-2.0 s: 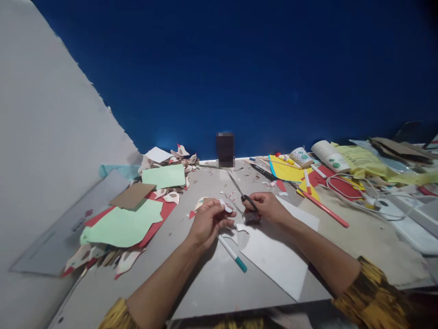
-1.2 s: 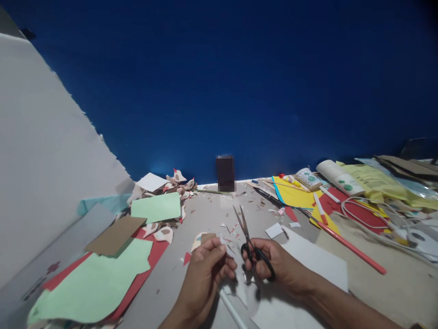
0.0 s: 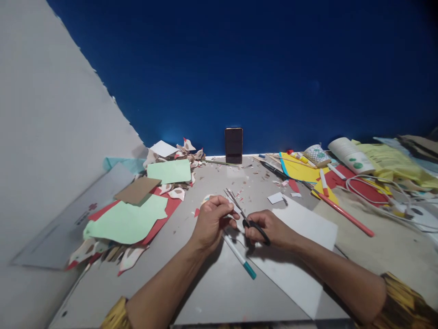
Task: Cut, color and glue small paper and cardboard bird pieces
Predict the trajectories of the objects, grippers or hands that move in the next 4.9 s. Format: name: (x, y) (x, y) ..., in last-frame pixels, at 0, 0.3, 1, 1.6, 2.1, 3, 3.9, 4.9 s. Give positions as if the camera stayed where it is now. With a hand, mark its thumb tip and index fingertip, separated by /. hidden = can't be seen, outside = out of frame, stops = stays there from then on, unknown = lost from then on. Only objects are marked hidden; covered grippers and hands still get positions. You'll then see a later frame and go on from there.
black-handled scissors: (245, 218) (246, 220) (248, 218) (247, 219) (252, 209) (251, 217) (250, 220) (250, 214)
left hand: (236, 206)/(229, 208) (238, 207)/(230, 210) (238, 207)/(230, 210) (237, 206)/(230, 210) (239, 207)/(232, 211) (238, 206)/(226, 202) (240, 209)/(228, 204) (240, 206)/(227, 200)
right hand: (241, 236)/(251, 240) (245, 239)/(258, 239) (244, 236)/(262, 238) (240, 232)/(260, 240) (242, 221)/(253, 230) (247, 233)/(261, 240) (244, 236)/(260, 241) (238, 230)/(254, 230)

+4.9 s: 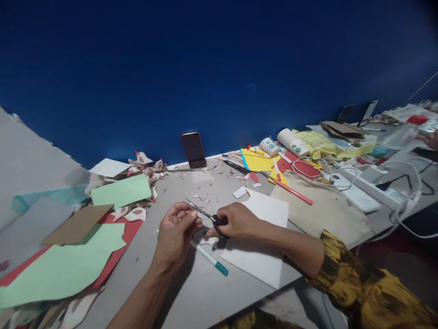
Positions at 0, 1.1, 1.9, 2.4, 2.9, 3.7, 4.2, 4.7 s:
black-handled scissors: (211, 218) (232, 183) (225, 196) (222, 198) stops
small white and brown cardboard wing piece: (195, 216) (213, 221) (203, 212) (197, 207) (209, 215) (207, 212) (207, 213) (210, 210)
left hand: (199, 213)/(187, 210) (211, 222)/(212, 221) (224, 227)/(225, 227) (201, 210)/(193, 210) (210, 214)/(203, 215) (204, 210)/(203, 209) (205, 213)/(204, 212) (209, 218)/(208, 206)
right hand: (205, 236)/(222, 231) (231, 192)/(242, 189) (231, 202)/(232, 194) (227, 198)/(226, 200) (213, 219)/(213, 223) (215, 212)/(212, 215) (215, 213)/(213, 217) (211, 217)/(217, 213)

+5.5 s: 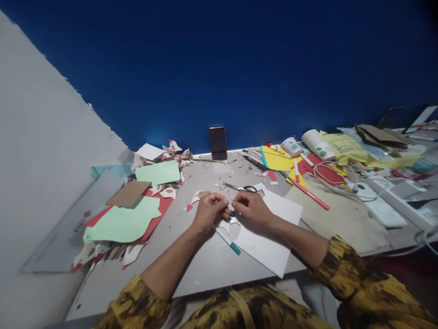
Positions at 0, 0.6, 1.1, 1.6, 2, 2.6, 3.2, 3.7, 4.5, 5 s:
white marker with teal cap: (228, 240) (228, 240) (228, 240) (228, 240) (228, 240) (228, 240) (228, 240) (218, 231) (264, 169) (266, 170)
large white sheet with cut edge: (270, 232) (270, 232) (270, 232) (270, 232) (270, 232) (270, 225) (279, 215) stops
small white and brown cardboard wing piece: (231, 207) (234, 204) (237, 207) (223, 226) (213, 231) (198, 239) (200, 227) (198, 232) (198, 232) hidden
white paper bird cutout with red tip: (224, 226) (224, 226) (224, 226) (224, 226) (224, 226) (224, 226) (224, 226) (224, 226) (232, 213) (225, 196)
left hand: (230, 200)/(225, 202) (230, 210)/(237, 206) (235, 217)/(241, 213) (224, 230)/(211, 226) (196, 241)/(195, 244) (194, 244)/(196, 243) (200, 230)/(201, 234) (181, 239)/(183, 241) (238, 212)/(225, 214) (229, 203)/(225, 202)
right hand: (235, 205)/(236, 209) (233, 197)/(236, 209) (234, 200)/(239, 204) (226, 220)/(225, 217) (268, 204)/(268, 200) (253, 259)/(248, 239) (269, 234)/(264, 226) (231, 243)/(226, 241) (259, 167)/(262, 167) (261, 166)/(260, 170)

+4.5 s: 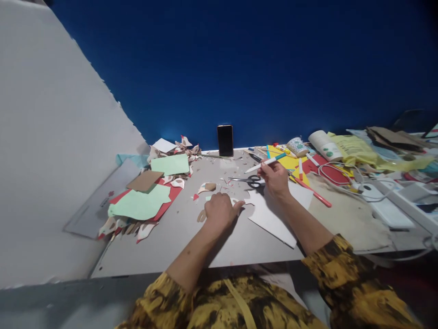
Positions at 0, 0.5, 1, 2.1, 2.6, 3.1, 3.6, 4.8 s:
white marker with teal cap: (266, 163) (268, 162) (255, 173) (251, 176) (250, 178) (248, 179) (246, 184) (242, 188)
white paper bird cutout with red tip: (233, 202) (228, 185) (226, 180) (225, 180) (223, 178) (221, 179) (220, 180) (217, 181)
left hand: (240, 202)/(227, 204) (232, 193)/(228, 192) (233, 190)/(230, 190) (233, 188)/(228, 189) (230, 186)/(225, 186) stops
right hand: (261, 161)/(264, 161) (262, 159)/(262, 164) (246, 178)/(246, 178) (244, 181)/(243, 181) (243, 183)/(241, 183) (241, 185)/(240, 184) (240, 188)/(238, 189) (236, 193)/(235, 194)

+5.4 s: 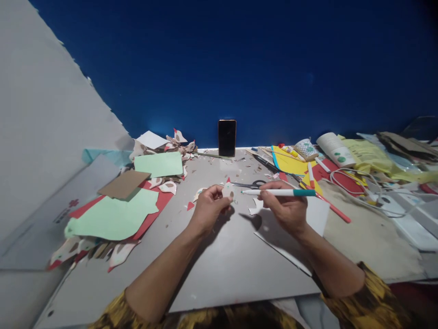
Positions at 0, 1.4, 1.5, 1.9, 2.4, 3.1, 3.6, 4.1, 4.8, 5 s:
white marker with teal cap: (279, 192) (270, 204) (273, 200) (275, 199) (272, 201) (271, 200) (276, 196) stops
white paper bird cutout with red tip: (228, 190) (230, 199) stops
left hand: (236, 198)/(226, 197) (238, 202)/(233, 204) (237, 202)/(232, 204) (237, 203)/(232, 205) (238, 204)/(233, 206) (239, 204)/(234, 207) (239, 203)/(233, 207) stops
right hand: (261, 193)/(260, 193) (254, 200)/(251, 199) (256, 198)/(253, 197) (256, 197)/(254, 197) (255, 198)/(252, 198) (254, 198)/(252, 199) (258, 194)/(257, 195) stops

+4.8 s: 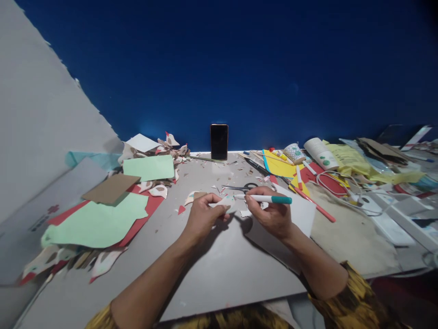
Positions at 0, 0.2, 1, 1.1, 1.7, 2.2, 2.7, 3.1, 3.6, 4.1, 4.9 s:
white marker with teal cap: (264, 198) (265, 198) (260, 206) (254, 210) (255, 209) (256, 208) (255, 209) (260, 205) (256, 207) (262, 204) (259, 202)
right hand: (250, 196)/(248, 198) (250, 196)/(249, 198) (243, 204)/(240, 204) (239, 206)/(236, 206) (238, 206)/(236, 208) (238, 206)/(236, 207) (239, 207)/(237, 209) (242, 205)/(240, 207) (242, 205)/(240, 208) (244, 203)/(242, 206) (244, 202)/(244, 204)

